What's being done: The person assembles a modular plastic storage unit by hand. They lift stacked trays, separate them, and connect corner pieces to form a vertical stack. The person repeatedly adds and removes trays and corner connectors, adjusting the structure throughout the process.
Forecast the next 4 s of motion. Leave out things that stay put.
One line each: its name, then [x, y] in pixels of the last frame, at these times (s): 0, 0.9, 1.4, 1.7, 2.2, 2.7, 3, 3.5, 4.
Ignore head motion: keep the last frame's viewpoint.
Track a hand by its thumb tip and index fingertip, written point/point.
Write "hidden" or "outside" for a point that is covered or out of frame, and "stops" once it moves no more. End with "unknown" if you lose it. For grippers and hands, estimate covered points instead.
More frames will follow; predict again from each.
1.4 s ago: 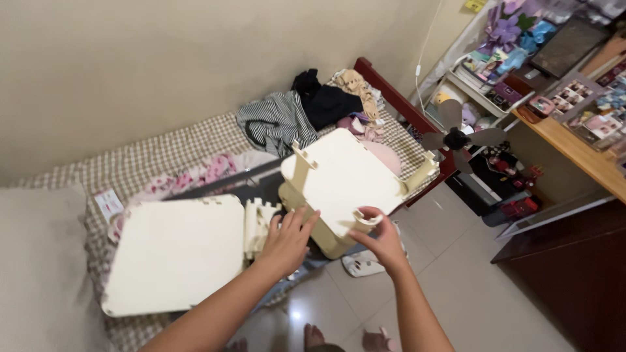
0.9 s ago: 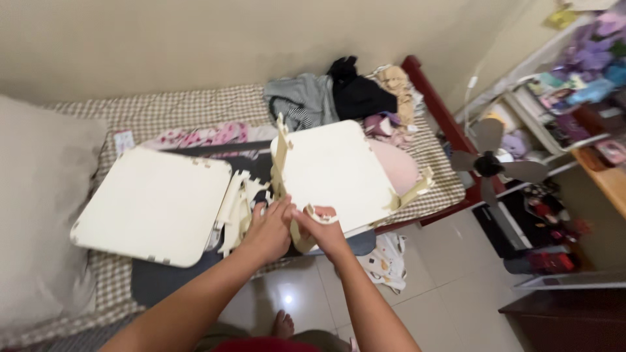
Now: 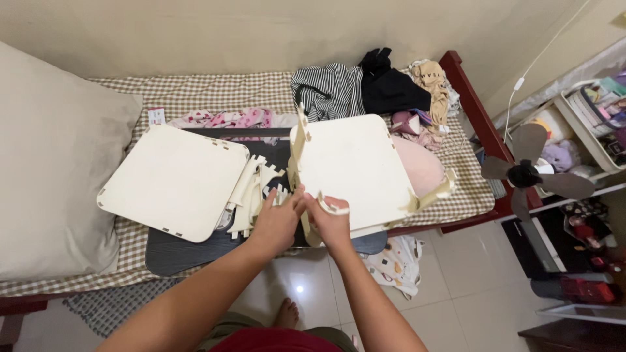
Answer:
cream plastic corner connector: [330, 208] [266, 201] [250, 194] [248, 190] [233, 184] stops
cream plastic corner connector: [300, 134] [300, 134] [300, 134] [300, 134] [299, 129] [307, 138] [301, 132] [297, 97] [272, 160]
left hand: [284, 229]/[305, 197] [266, 227]/[268, 206] [252, 207]/[250, 181] [259, 205]/[261, 177] [290, 203]/[300, 181] [296, 206]/[297, 200] [296, 204]/[297, 195] [292, 201]/[303, 182] [270, 189]/[276, 176]
right hand: [308, 197]/[311, 213] [264, 166]/[259, 186] [291, 184]/[293, 182] [314, 188]/[317, 184] [270, 135]/[281, 126] [286, 122]/[294, 138] [283, 121]/[289, 135] [272, 98]/[285, 111] [260, 165]/[289, 139]

